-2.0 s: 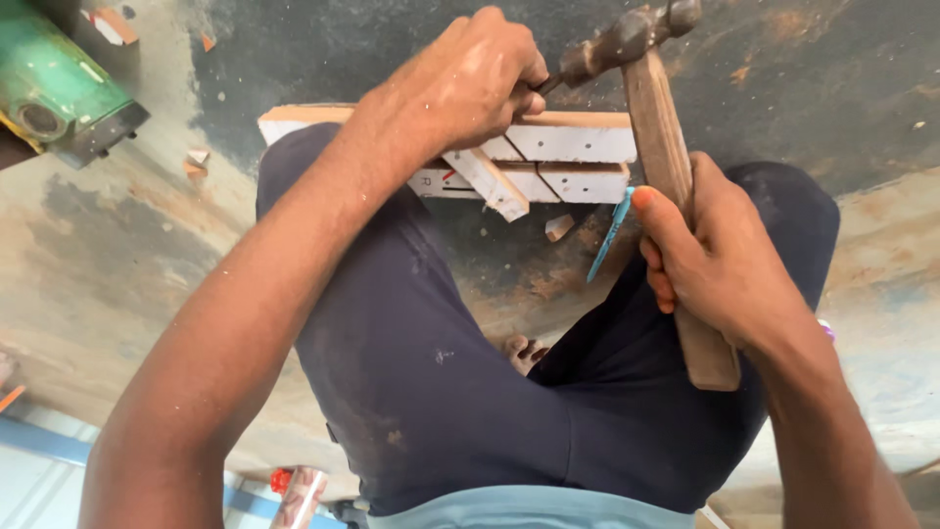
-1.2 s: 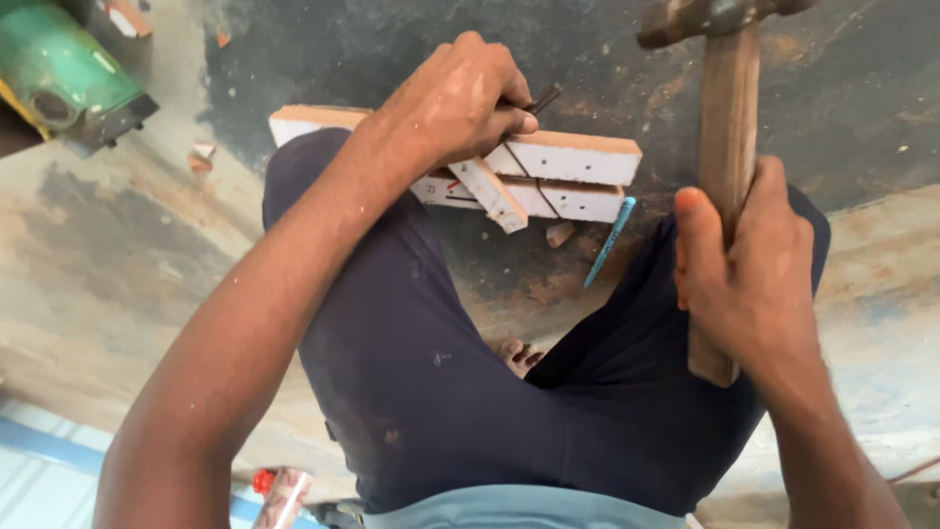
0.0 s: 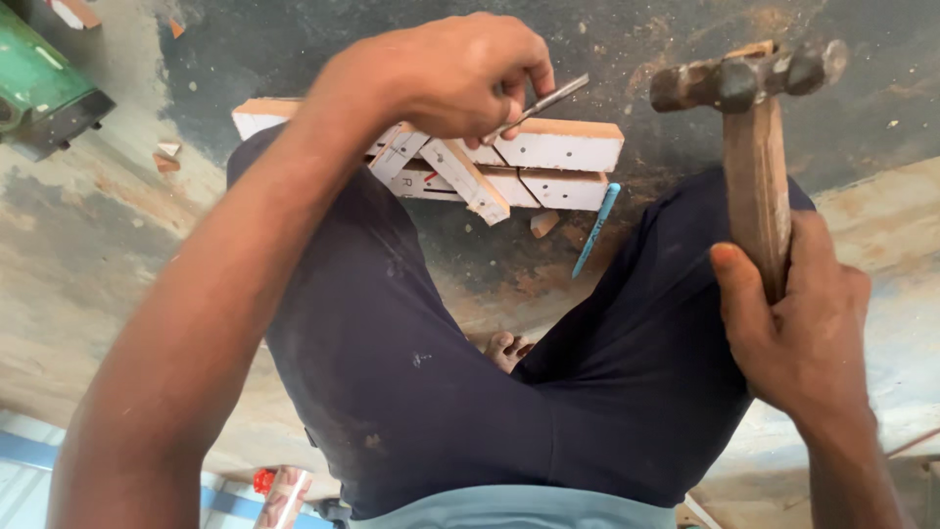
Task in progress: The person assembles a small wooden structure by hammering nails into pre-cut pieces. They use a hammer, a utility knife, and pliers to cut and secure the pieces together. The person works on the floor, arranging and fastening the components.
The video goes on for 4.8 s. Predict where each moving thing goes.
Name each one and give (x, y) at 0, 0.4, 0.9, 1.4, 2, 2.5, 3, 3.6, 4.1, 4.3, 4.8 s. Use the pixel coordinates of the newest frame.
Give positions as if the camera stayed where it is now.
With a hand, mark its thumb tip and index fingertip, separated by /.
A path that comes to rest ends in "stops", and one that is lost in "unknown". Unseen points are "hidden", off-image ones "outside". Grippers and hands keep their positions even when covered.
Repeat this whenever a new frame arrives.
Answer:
ball-peen hammer with wooden handle: (755, 184) (757, 184) (718, 175) (641, 165) (648, 148) (692, 154) (652, 154) (672, 157) (733, 308) (725, 399) (626, 287)
thin metal chisel: (538, 107) (539, 67) (520, 87) (517, 97) (514, 105) (513, 111) (507, 107) (503, 116) (511, 184) (535, 197) (538, 195)
left hand: (501, 121)/(536, 98) (529, 104)/(529, 89) (521, 108)/(498, 88) (519, 123)/(488, 104) (512, 123)/(490, 104) (502, 129)/(472, 112) (498, 136)/(459, 116) (498, 140)/(504, 107) (505, 172)/(520, 163) (524, 201)/(539, 189) (533, 210)/(539, 187)
right hand: (719, 248)/(762, 245) (718, 246)/(752, 251) (681, 239)/(711, 250) (626, 211)/(650, 219) (637, 188)/(657, 198) (682, 219)/(725, 195) (678, 157)/(699, 127) (695, 195)/(729, 157) (687, 358)/(703, 362) (683, 449)/(678, 447) (607, 319)/(613, 327)

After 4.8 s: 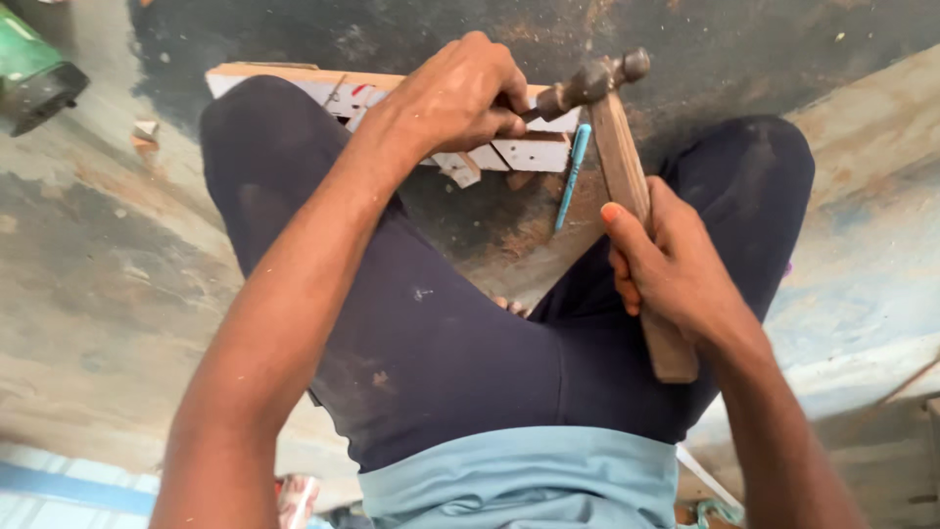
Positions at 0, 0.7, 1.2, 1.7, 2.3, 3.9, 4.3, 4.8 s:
ball-peen hammer with wooden handle: (626, 184) (673, 145) (699, 80) (637, 86) (628, 52) outside stops
thin metal chisel: (526, 116) (513, 130) (493, 112) (494, 122) (500, 122) (480, 121) (472, 96) (467, 120)
white wooden miter box: (367, 106) (367, 106) (367, 106) (367, 106) (367, 106) (367, 106) (367, 106) (455, 79)
left hand: (522, 132)/(525, 108) (506, 135)/(482, 92) (505, 119)/(478, 87) (500, 101)/(470, 83) (512, 123)/(488, 86) (509, 73)/(497, 57) (492, 40)/(481, 47) (452, 68)/(462, 56)
right hand: (613, 211)/(619, 224) (668, 201)/(707, 191) (723, 110)/(749, 72) (659, 97)/(682, 66) (668, 77)/(703, 50) (528, 49)/(539, 65) (533, 48)/(544, 62) (538, 47)/(548, 58)

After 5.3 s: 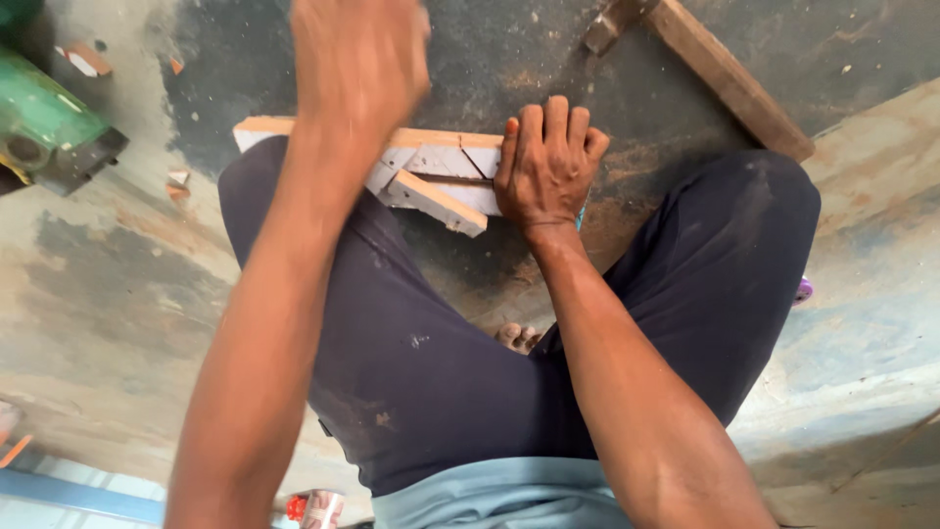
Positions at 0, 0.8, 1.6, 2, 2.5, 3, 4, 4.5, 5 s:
ball-peen hammer with wooden handle: (712, 66) (712, 66) (712, 66) (712, 66) (663, 16) (587, 171) (478, 221) (509, 200) (604, 160)
thin metal chisel: (441, 153) (434, 127) stops
short white wooden strip: (438, 204) (277, 371) (313, 238) (357, 244) (378, 234) (382, 225) (382, 229) (381, 225) (374, 233)
white wooden miter box: (419, 165) (419, 169) (297, 194) (326, 238) stops
right hand: (511, 120)/(523, 130) (516, 117)/(528, 125) (416, 130)/(441, 124) (465, 272)/(476, 223) (622, 96)/(679, 59) (566, 233)/(572, 245) (483, 312)/(496, 302) (487, 293)/(510, 282) (556, 280)/(580, 265)

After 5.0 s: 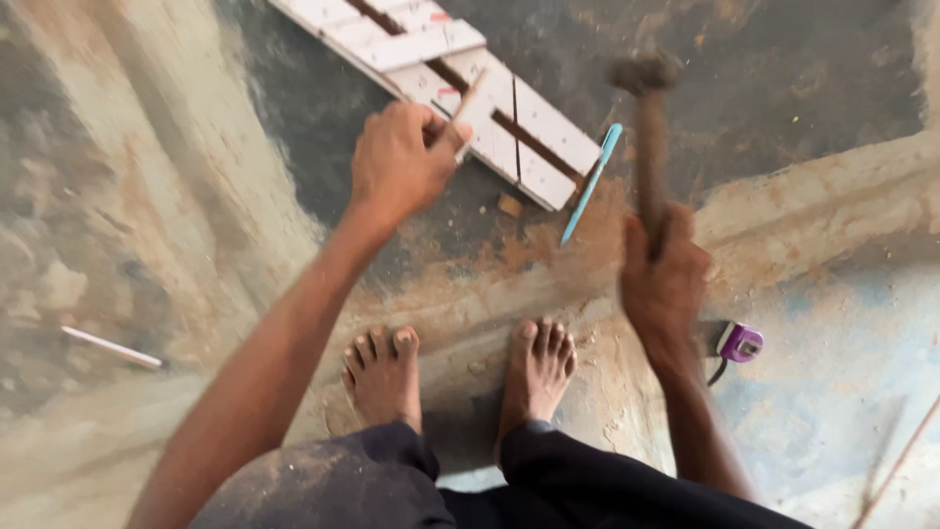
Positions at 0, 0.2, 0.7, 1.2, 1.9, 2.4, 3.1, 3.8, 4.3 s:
ball-peen hammer with wooden handle: (651, 169) (708, 215) (705, 203) stops
short white wooden strip: (466, 110) (484, 162) outside outside outside outside (489, 152) (521, 171) (510, 136)
pincers with orange handles: hidden hidden hidden hidden outside (789, 76) (571, 326) (628, 385) (595, 315)
left hand: (469, 133)/(449, 149) (495, 177)/(468, 131) outside outside outside outside (481, 181)/(475, 128) (477, 188)/(516, 142) (449, 173)/(485, 118)
right hand: (633, 226)/(652, 223) (699, 251)/(733, 239) (700, 41)/(710, 64) outside outside (693, 158)/(672, 155) (549, 258)/(502, 241) (586, 275)/(571, 313) (562, 235)/(529, 255)

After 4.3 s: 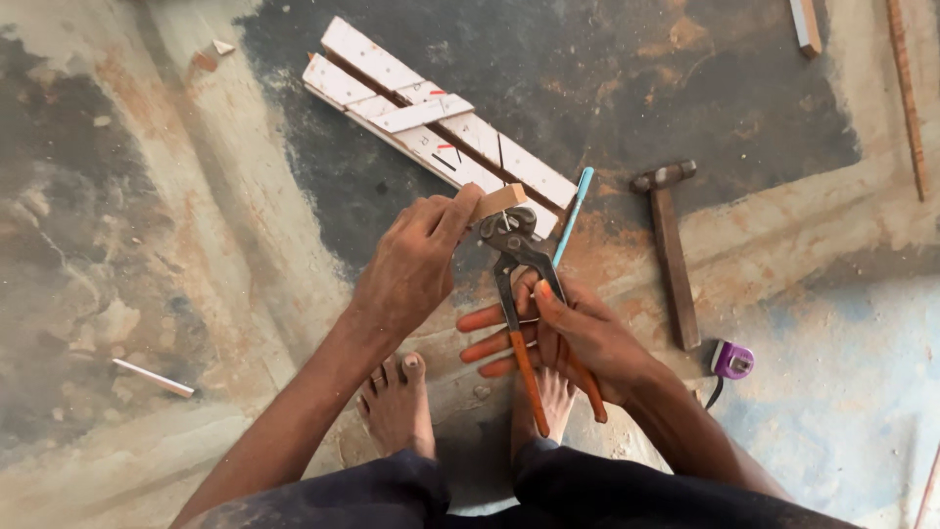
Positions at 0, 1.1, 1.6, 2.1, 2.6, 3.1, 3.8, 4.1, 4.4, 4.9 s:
ball-peen hammer with wooden handle: (673, 253) (673, 253) (673, 253) (673, 253) (673, 253) (673, 253) (671, 257) (666, 254) (580, 236) (621, 209)
short white wooden strip: (492, 203) (498, 197) (438, 197) (449, 194) (455, 208) (456, 264) (462, 186) (467, 188) (468, 180) (467, 179)
pincers with orange handles: (529, 294) (524, 291) (612, 293) (618, 395) stops
left hand: (444, 236)/(471, 190) (463, 229)/(481, 181) (435, 204)/(433, 198) (449, 200)/(449, 189) (455, 208)/(450, 196) (455, 271)/(453, 275) (459, 205)/(458, 225) stops
right hand: (541, 279)/(515, 299) (534, 266)/(521, 293) (598, 285)/(600, 296) (538, 268)/(545, 258) (476, 251)/(480, 227) (493, 270)/(482, 254) (657, 279)/(684, 279) (632, 283)/(640, 277) (577, 288)/(592, 298) (578, 242)/(590, 250)

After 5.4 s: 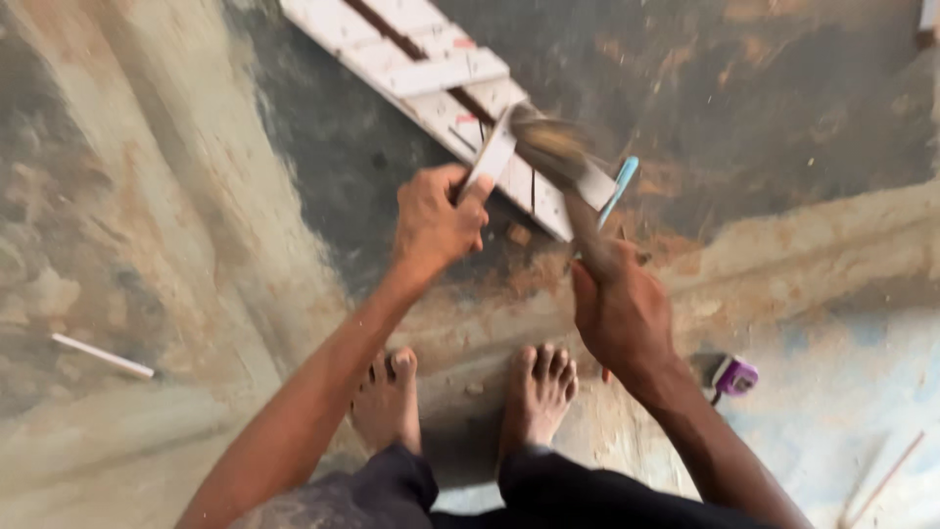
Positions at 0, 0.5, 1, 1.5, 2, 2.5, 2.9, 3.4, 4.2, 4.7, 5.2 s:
ball-peen hammer with wooden handle: (583, 228) (616, 189) (669, 222) stops
short white wooden strip: (493, 153) (494, 141) (539, 205) (514, 173) (495, 159) (493, 161) (491, 162) (491, 165) (497, 209) (483, 215) (484, 187)
left hand: (491, 167)/(482, 197) (492, 166)/(490, 186) (514, 191)/(552, 169) (498, 148)/(503, 112) (492, 140)/(482, 103) (492, 147)/(478, 85) (491, 145)/(479, 88) (495, 149)/(476, 89) (500, 211)/(504, 160) (492, 217)/(485, 213) (487, 202)/(469, 217)
right hand: (581, 250)/(604, 241) (607, 234)/(610, 246) (573, 260)/(570, 220) (506, 224)/(533, 182) (490, 226)/(514, 190) (494, 222)/(516, 183) (499, 219)/(517, 195) (501, 218)/(514, 198) (507, 229)/(514, 198) (501, 265)/(520, 225) (486, 243)/(511, 208)

